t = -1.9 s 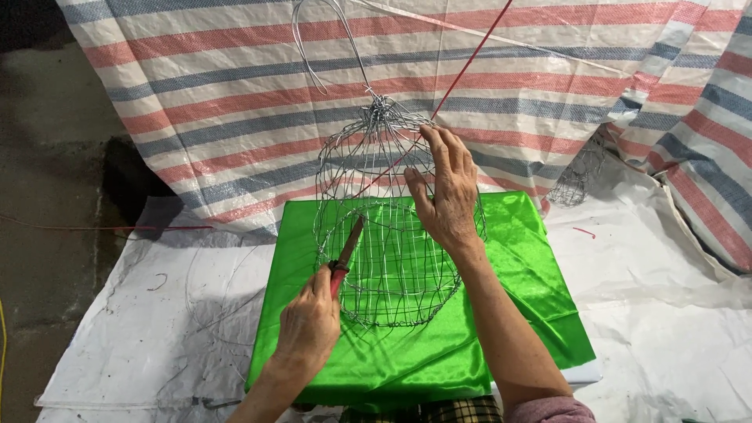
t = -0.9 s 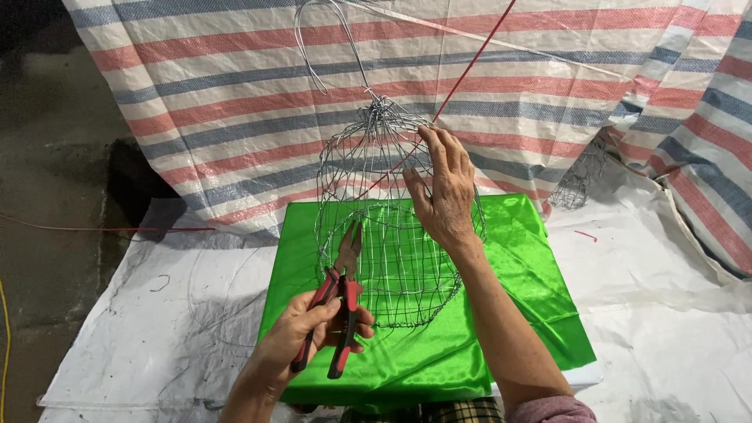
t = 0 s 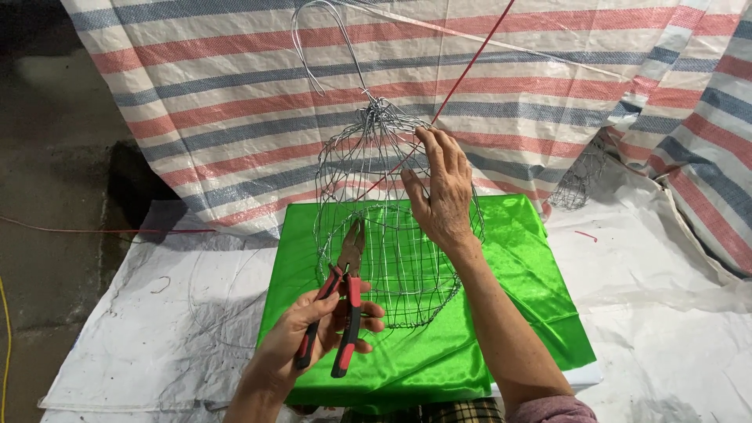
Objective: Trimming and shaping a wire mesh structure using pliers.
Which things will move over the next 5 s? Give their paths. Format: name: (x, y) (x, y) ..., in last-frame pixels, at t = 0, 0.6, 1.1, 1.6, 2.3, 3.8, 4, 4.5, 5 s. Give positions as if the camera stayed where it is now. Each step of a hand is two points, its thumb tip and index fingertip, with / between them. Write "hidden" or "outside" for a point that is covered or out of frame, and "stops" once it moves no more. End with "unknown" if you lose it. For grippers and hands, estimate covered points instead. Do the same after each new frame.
red and black handled pliers: (344, 280) (350, 276) (354, 277) (368, 297) (335, 262) (332, 244) (335, 247) (327, 251) (325, 252)
left hand: (337, 298)/(366, 286) (354, 300)/(369, 290) (362, 305)/(370, 301) (364, 324)/(383, 315) (338, 285)/(343, 277) (329, 256)/(313, 263) (326, 261)/(311, 252) (326, 275)/(322, 282) (323, 271)/(327, 278)

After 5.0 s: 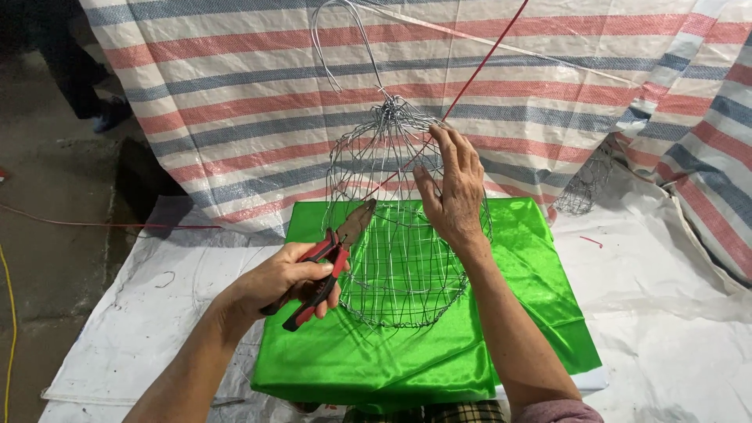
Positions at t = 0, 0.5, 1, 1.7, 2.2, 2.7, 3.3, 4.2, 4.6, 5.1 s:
red and black handled pliers: (333, 248) (340, 250) (342, 249) (336, 272) (343, 271) (327, 274) (356, 276) (370, 279) (327, 273) (328, 275)
left hand: (330, 267)/(334, 274) (340, 273)/(340, 282) (338, 268)/(344, 273) (341, 291)/(335, 277) (345, 291)/(335, 268) (339, 294)/(333, 276) (357, 293)/(347, 271) (370, 293)/(364, 270) (335, 291)/(324, 271) (340, 289)/(327, 273)

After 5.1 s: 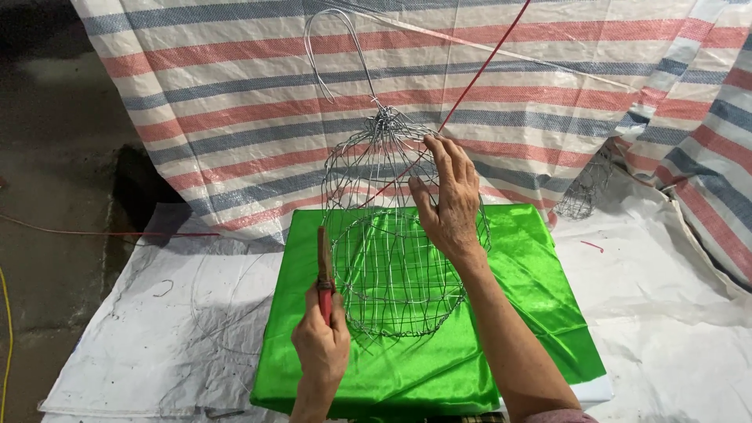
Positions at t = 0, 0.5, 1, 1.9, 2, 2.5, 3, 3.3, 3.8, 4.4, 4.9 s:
red and black handled pliers: (324, 286) (329, 286) (342, 284) (343, 278) (343, 277) (336, 273) (336, 273) (333, 287) (331, 280) (343, 283) (351, 314)
left hand: (337, 300)/(323, 283) (340, 304)/(339, 291) (344, 311)/(357, 301) (342, 302)/(351, 291) (340, 301)/(349, 291) (331, 290)/(344, 279) (330, 295)/(346, 291) (329, 310)/(345, 304) (330, 304)/(323, 294) (342, 301)/(337, 290) (361, 334)/(370, 318)

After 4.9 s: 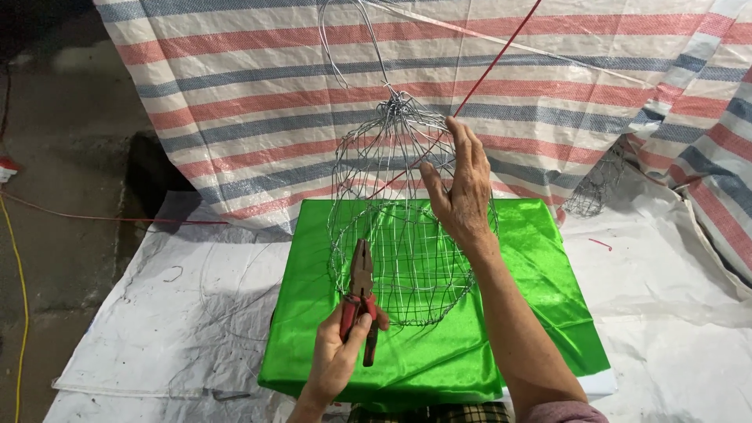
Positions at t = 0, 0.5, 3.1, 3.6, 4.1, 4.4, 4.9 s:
red and black handled pliers: (360, 300) (329, 285) (367, 265) (359, 272) (367, 266) (365, 261) (353, 279)
left hand: (369, 319)/(379, 304) (346, 300)/(352, 276) unknown
right hand: (423, 165)/(451, 122) (361, 296)/(360, 291) (375, 300)/(361, 289) (371, 302)/(357, 303) (378, 293)/(361, 291) (382, 289)/(364, 290) (471, 197)/(488, 172)

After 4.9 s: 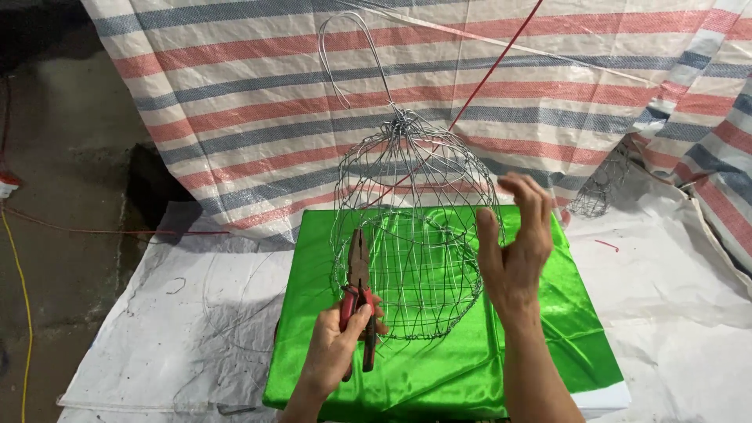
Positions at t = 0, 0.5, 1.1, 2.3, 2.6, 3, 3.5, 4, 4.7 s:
red and black handled pliers: (357, 293) (362, 289) (379, 287) (347, 284) (362, 289) (356, 283) (363, 274) (357, 270) (355, 269)
left hand: (368, 310)/(379, 303) (366, 304)/(360, 294) (375, 294)/(369, 288) (358, 304)/(370, 296) (369, 311)/(380, 309) (364, 304)/(373, 294) (367, 294)/(373, 291) (356, 280)/(372, 282) (358, 282)/(371, 288)
right hand: (479, 207)/(496, 180) (442, 192)/(466, 151) (428, 201)/(463, 148) (433, 199)/(464, 149) stops

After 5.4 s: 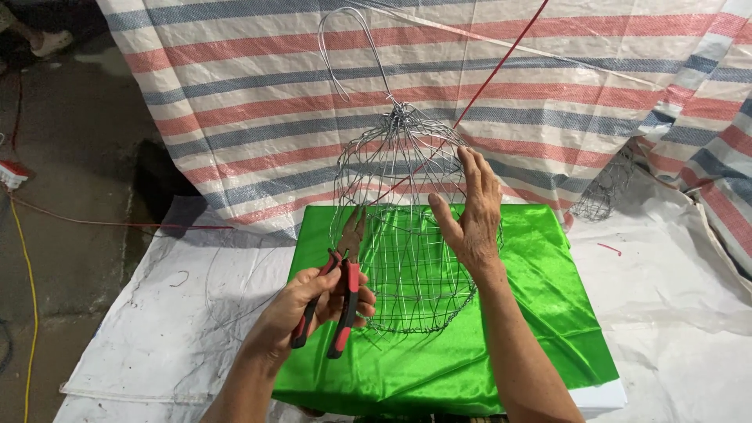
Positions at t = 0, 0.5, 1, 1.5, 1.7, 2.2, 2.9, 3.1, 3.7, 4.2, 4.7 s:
red and black handled pliers: (342, 266) (339, 258) (339, 258) (328, 258) (329, 252) (331, 251) (322, 259) (318, 245) (324, 234) (326, 233) (327, 274)
left hand: (336, 271)/(362, 278) (335, 266)/(355, 275) (337, 266)/(348, 280) (322, 259)/(348, 270) (322, 255)/(350, 266) (331, 256)/(344, 270) (316, 266)/(341, 273) (311, 249)/(327, 265) (317, 235)/(325, 253) (324, 240)/(334, 256) (319, 280)/(345, 284)

